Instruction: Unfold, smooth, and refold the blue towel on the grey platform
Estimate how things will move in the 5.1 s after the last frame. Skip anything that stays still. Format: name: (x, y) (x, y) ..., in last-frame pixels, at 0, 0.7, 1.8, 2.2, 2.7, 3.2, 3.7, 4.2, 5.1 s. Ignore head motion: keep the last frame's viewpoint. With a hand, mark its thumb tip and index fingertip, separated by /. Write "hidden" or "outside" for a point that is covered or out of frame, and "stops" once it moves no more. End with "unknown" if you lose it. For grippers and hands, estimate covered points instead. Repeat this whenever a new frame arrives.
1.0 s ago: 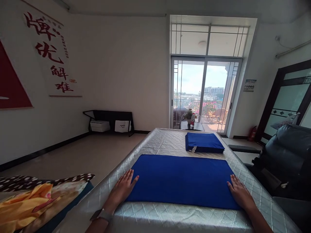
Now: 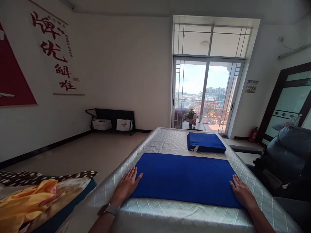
left hand: (140, 177)/(137, 170) (140, 176)/(137, 169) (141, 176)/(137, 169) (141, 176)/(136, 169) (141, 177)/(137, 169) (141, 177)/(136, 169) (138, 178)/(137, 171) (185, 163)/(187, 159) (176, 161)/(176, 156)
right hand: (231, 184)/(233, 177) (231, 184)/(233, 177) (231, 184)/(234, 177) (232, 185)/(233, 177) (233, 187)/(232, 180) (234, 188)/(234, 179) (235, 189)/(233, 180) (189, 164)/(189, 159) (198, 162)/(200, 157)

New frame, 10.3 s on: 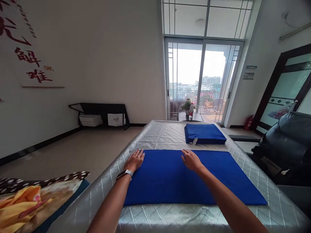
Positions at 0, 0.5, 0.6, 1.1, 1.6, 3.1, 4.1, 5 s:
left hand: (143, 155)/(143, 150) (143, 155)/(143, 149) (145, 154)/(144, 147) (186, 156)/(186, 151) (186, 158)/(187, 152) (143, 155)/(145, 151) (144, 153)/(143, 148) (183, 158)/(183, 152)
right hand: (182, 156)/(182, 150) (186, 156)/(188, 150) (186, 156)/(188, 150) (187, 158)/(186, 151) (187, 157)/(185, 152) unknown

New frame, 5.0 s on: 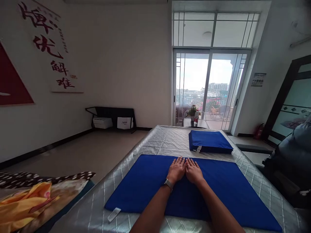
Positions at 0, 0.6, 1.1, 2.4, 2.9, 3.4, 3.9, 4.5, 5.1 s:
left hand: (185, 166)/(186, 160) (153, 163)/(156, 158) (147, 161)/(149, 156) (181, 164)/(181, 158) (185, 166)/(186, 160) (184, 166)/(185, 160) (170, 163)/(171, 157) (145, 162)/(146, 156) (152, 157)/(153, 153)
right hand: (186, 167)/(187, 160) (220, 168)/(221, 162) (231, 170)/(232, 164) (233, 169)/(232, 162) (196, 168)/(195, 161) (190, 166)/(192, 160) (221, 168)/(222, 162) (231, 169)/(233, 164) (222, 165)/(222, 159)

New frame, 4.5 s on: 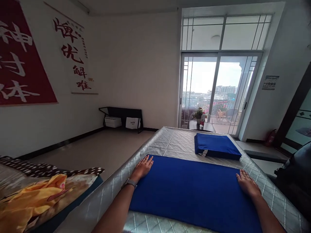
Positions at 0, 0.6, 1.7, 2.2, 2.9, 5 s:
left hand: (150, 163)/(151, 157) (157, 159)/(159, 155) (157, 184)/(159, 175) (142, 186)/(146, 179) (196, 204)/(194, 188) (138, 192)/(135, 180)
right hand: (238, 177)/(241, 172) (229, 172)/(229, 165) (230, 197)/(232, 186) (251, 208)/(251, 196) (196, 201)/(196, 186) (262, 224)/(259, 210)

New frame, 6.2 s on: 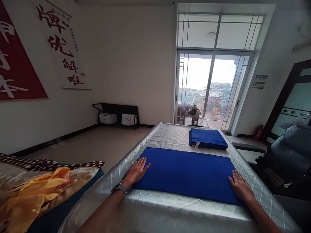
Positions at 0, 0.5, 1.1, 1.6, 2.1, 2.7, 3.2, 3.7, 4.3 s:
left hand: (149, 166)/(147, 159) (145, 164)/(142, 159) (145, 164)/(141, 158) (191, 163)/(190, 157) (187, 163)/(185, 157) (148, 158)/(145, 153) (148, 157)/(144, 152) (145, 160)/(141, 155) (189, 159)/(189, 153)
right hand: (229, 178)/(231, 172) (233, 180)/(236, 173) (208, 168)/(208, 161) (188, 165)/(188, 158) (189, 163)/(191, 158) (232, 173)/(234, 167) (234, 176)/(233, 170) (206, 160)/(206, 155) (188, 159)/(188, 153)

